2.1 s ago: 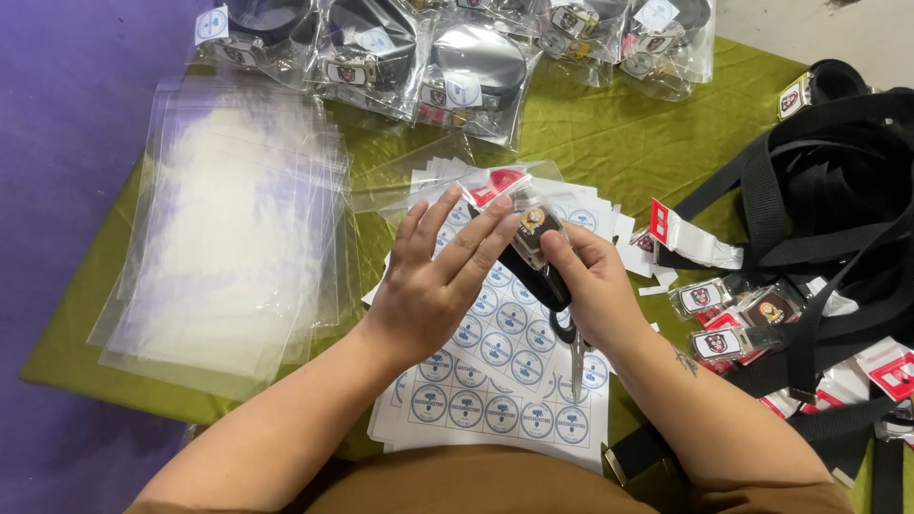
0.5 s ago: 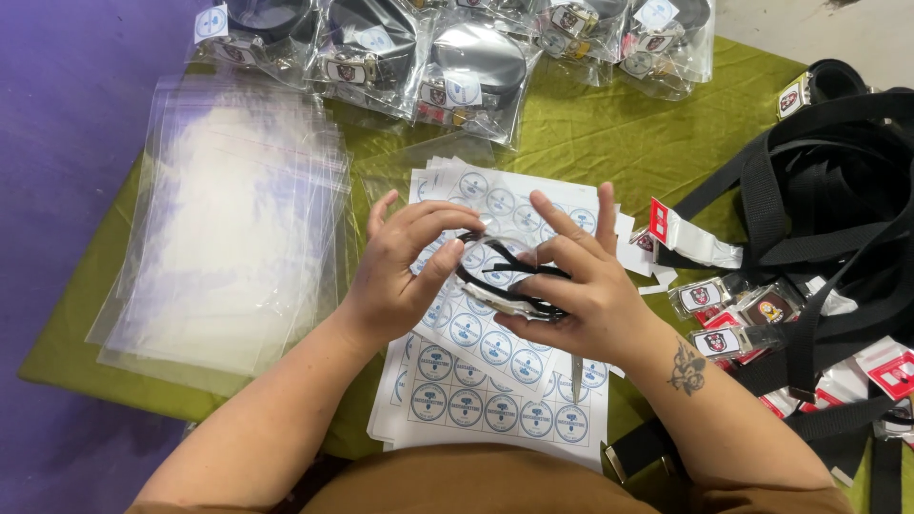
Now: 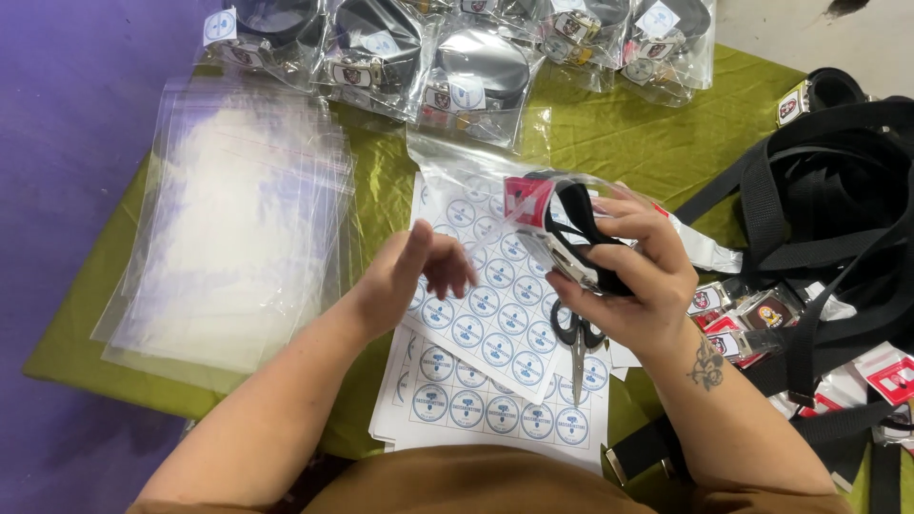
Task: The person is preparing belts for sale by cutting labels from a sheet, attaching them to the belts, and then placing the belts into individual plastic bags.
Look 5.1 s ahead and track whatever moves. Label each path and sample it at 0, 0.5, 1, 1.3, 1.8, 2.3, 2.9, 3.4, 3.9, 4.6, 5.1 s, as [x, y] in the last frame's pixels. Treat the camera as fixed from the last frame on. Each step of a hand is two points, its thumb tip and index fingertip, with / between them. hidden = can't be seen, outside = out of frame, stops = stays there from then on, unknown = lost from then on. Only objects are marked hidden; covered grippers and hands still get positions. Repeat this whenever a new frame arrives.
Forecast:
coiled black belt with red-tagged buckle: [568, 236] [510, 256] [502, 250] [513, 247] [512, 242] [514, 236] [524, 226] [524, 227] [513, 240] [496, 249] [519, 237]
clear plastic bag: [500, 178] [460, 192] [432, 173] [433, 180] [434, 174] [429, 172] [436, 188] [425, 191] [450, 192] [466, 218] [434, 181]
left hand: [418, 219]/[467, 289] [425, 220]/[437, 143] [420, 203]/[422, 191] [449, 209]/[434, 169] [460, 216]/[451, 176] [441, 208]/[438, 200] [433, 211]/[463, 216] [423, 199]/[430, 210] [462, 218]/[459, 207] [525, 251]/[492, 237] [397, 192]/[428, 153]
right hand: [554, 273]/[589, 260] [504, 299]/[531, 278] [502, 287]/[525, 273] [529, 255]/[532, 273] [530, 243]/[517, 257] [538, 232]/[517, 248] [528, 230]/[520, 235] [543, 223]/[529, 233] [541, 231]/[516, 244] [509, 254]/[502, 271] [537, 254]/[527, 256]

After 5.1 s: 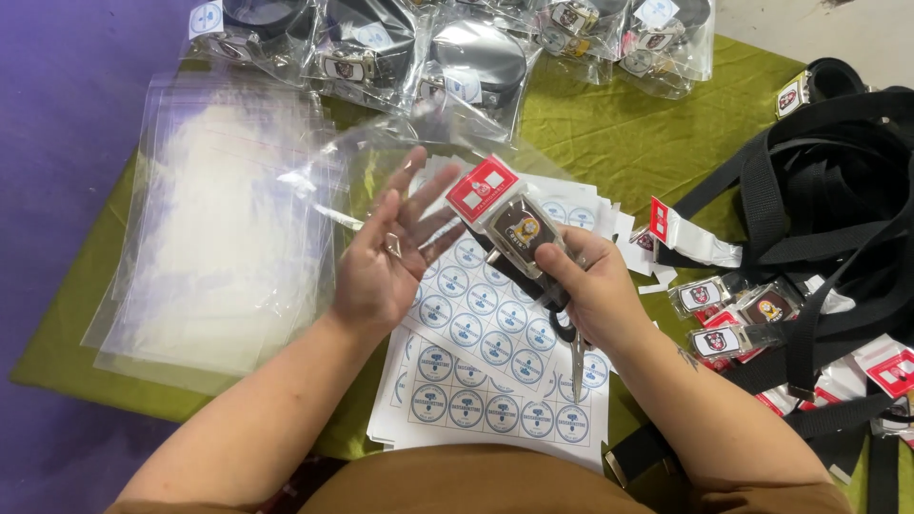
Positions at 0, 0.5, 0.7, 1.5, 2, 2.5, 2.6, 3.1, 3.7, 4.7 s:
coiled black belt with red-tagged buckle: [516, 234] [493, 238] [481, 234] [476, 215] [472, 231] [500, 189] [499, 187] [482, 209] [483, 219] [481, 206]
clear plastic bag: [428, 178] [457, 210] [463, 210] [485, 221] [496, 226] [505, 198] [503, 193] [503, 246] [500, 237] [498, 234]
left hand: [391, 190]/[422, 150] [468, 235]/[479, 225] [473, 244]/[482, 239] [510, 288]/[506, 242] [405, 184]/[399, 160] [353, 153]/[402, 138] [387, 177]/[437, 158] [455, 214]/[472, 192] [460, 235]/[463, 184] [464, 235]/[464, 188]
right hand: [535, 252]/[524, 253] [490, 272]/[509, 249] [485, 282]/[494, 241] [506, 271]/[500, 257] [509, 268]/[504, 247] [521, 247]/[537, 234] [512, 253]/[529, 232] [498, 271]/[495, 261] [486, 280]/[504, 261] [502, 267]/[485, 247]

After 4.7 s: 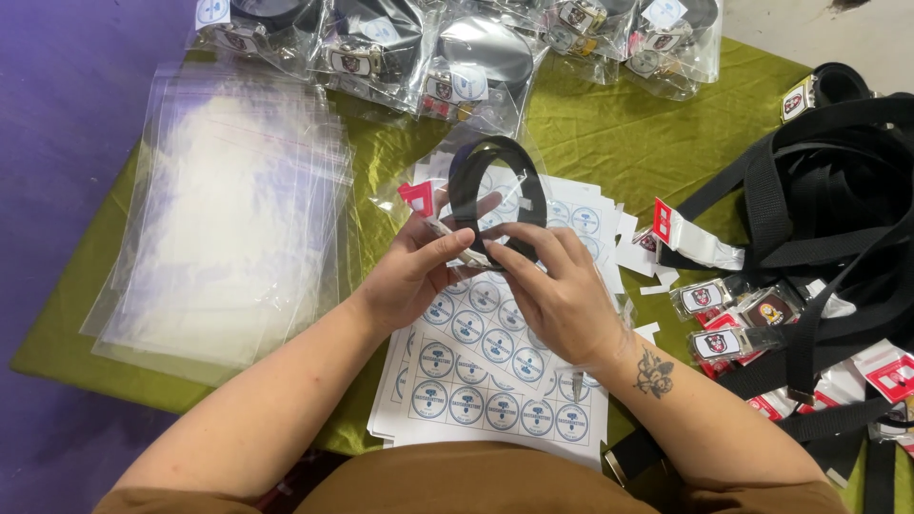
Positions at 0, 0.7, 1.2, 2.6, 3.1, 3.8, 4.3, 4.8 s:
coiled black belt with red-tagged buckle: [486, 203] [478, 193] [475, 193] [577, 133] [573, 135] [578, 150] stops
clear plastic bag: [503, 231] [503, 227] [507, 226] [632, 171] [608, 170] [611, 180] stops
black-handled scissors: [577, 383] [577, 383] [577, 383] [577, 383] [577, 383] [577, 383] [593, 323] [625, 283]
sheet of round blue labels: [488, 288] [488, 288] [488, 288] [488, 288] [488, 288] [488, 288] [491, 261] [461, 233]
left hand: [468, 232]/[468, 185] [471, 241]/[475, 195] [465, 232]/[471, 184] [474, 233]/[467, 180] [467, 256]/[473, 217] [460, 261]/[435, 193] [433, 240]/[421, 175] [451, 253]/[468, 189]
right hand: [506, 265]/[489, 244] [504, 262]/[496, 239] [516, 257]/[524, 244] [613, 183]/[624, 175] [602, 224]/[608, 155] [632, 314]/[617, 307] [629, 324]/[612, 301] [642, 302]/[630, 279]

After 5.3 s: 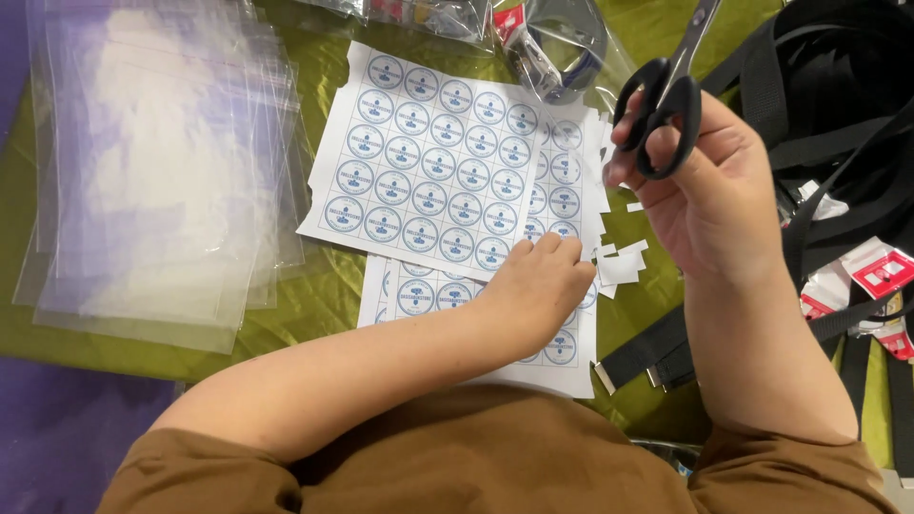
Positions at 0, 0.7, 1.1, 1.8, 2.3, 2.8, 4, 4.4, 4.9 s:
black-handled scissors: [671, 89] [554, 156] [554, 170] [516, 209] [504, 218] [504, 215] [500, 211] stops
single cut-out blue label: [586, 291] [502, 192] [501, 188] [433, 116] [442, 136] [457, 144] [452, 144] [452, 144] [444, 144]
left hand: [531, 295]/[566, 293] [481, 188]/[492, 186] [477, 197]/[487, 203] [434, 126]/[420, 136] [449, 145]/[430, 155] [461, 153]/[443, 165] [460, 153]/[437, 164] [458, 153]/[438, 165] [445, 142]/[442, 144]
right hand: [661, 138]/[634, 114] [519, 187]/[533, 167] [506, 198]/[524, 178] [495, 231]/[495, 218] [498, 229]/[479, 240] [496, 228]/[479, 237] [485, 234]/[488, 242] [485, 234]/[493, 246] [482, 241]/[494, 245]

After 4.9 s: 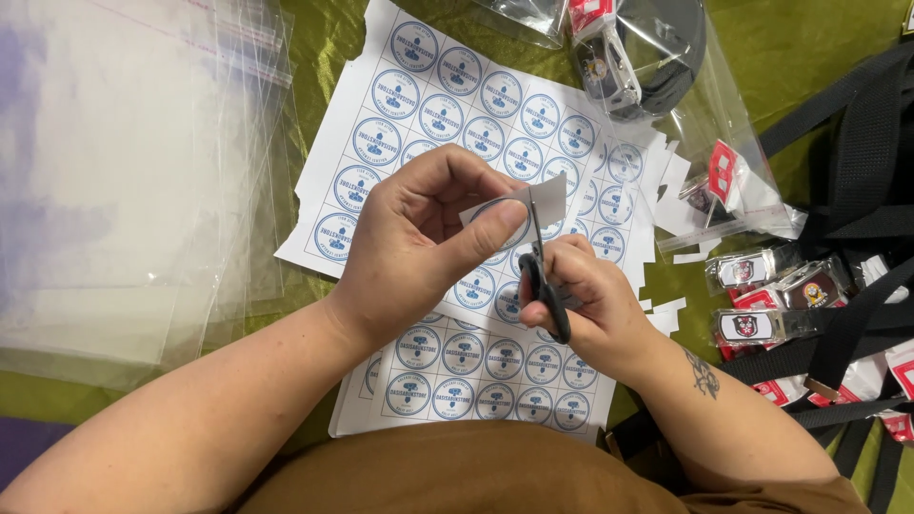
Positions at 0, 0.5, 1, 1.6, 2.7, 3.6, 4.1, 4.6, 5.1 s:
black-handled scissors: [540, 264] [544, 278] [544, 265] [556, 258] [552, 266] [548, 262] [565, 245] [553, 252] [552, 254]
single cut-out blue label: [510, 213] [514, 239] [511, 232] [490, 181] [519, 236] [515, 234] [496, 204] [477, 199] [495, 174]
left hand: [513, 212]/[504, 208] [524, 231]/[512, 231] [523, 221]/[511, 222] [498, 191]/[496, 178] [534, 235]/[517, 241] [528, 233]/[514, 230] [519, 219]/[508, 201] [516, 210]/[495, 199] [507, 201]/[496, 212]
right hand: [524, 315]/[530, 305] [530, 326]/[533, 306] [526, 308]/[530, 300] [530, 301]/[531, 290] [545, 314]/[522, 282] [531, 299]/[532, 306] [541, 285]/[537, 291] [531, 293]/[534, 296] [530, 297]/[534, 294]

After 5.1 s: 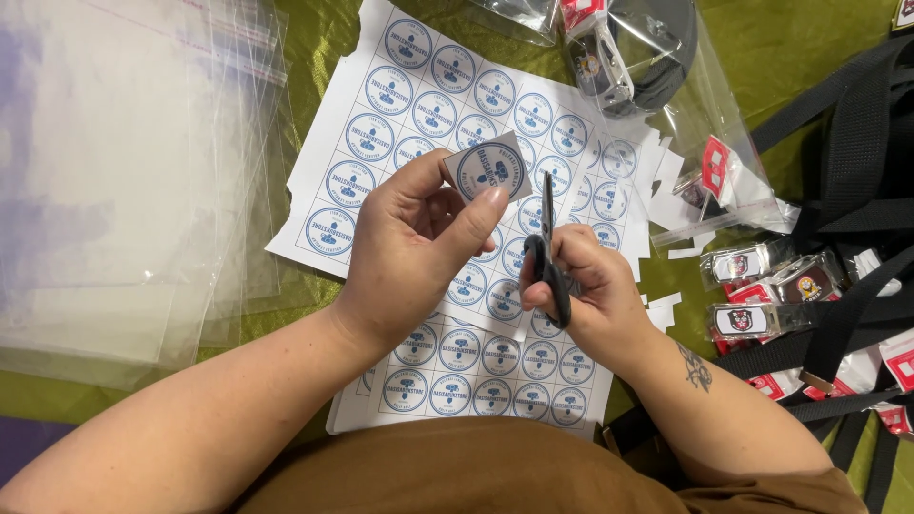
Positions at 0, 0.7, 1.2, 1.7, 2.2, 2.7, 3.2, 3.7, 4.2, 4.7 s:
black-handled scissors: [547, 250] [547, 273] [546, 273] [547, 273] [547, 274] [544, 268] [542, 259] [541, 257] [543, 255] [601, 209]
single cut-out blue label: [488, 170] [506, 194] [508, 194] [508, 193] [508, 193] [506, 191] [506, 190] [505, 191] [510, 195] [497, 178]
left hand: [501, 196]/[490, 208] [513, 222]/[470, 246] [517, 220]/[477, 246] [515, 219]/[470, 248] [516, 223]/[484, 244] [514, 221]/[476, 243] [512, 218]/[480, 240] [512, 218]/[485, 239] [517, 220]/[501, 233] [511, 210]/[491, 222]
right hand: [525, 293]/[529, 290] [542, 324]/[521, 303] [543, 321]/[519, 299] [542, 322]/[521, 301] [541, 322]/[521, 298] [537, 314]/[522, 304] [530, 304]/[520, 305] [528, 302]/[525, 306] [534, 301]/[525, 306] [563, 243]/[570, 231]

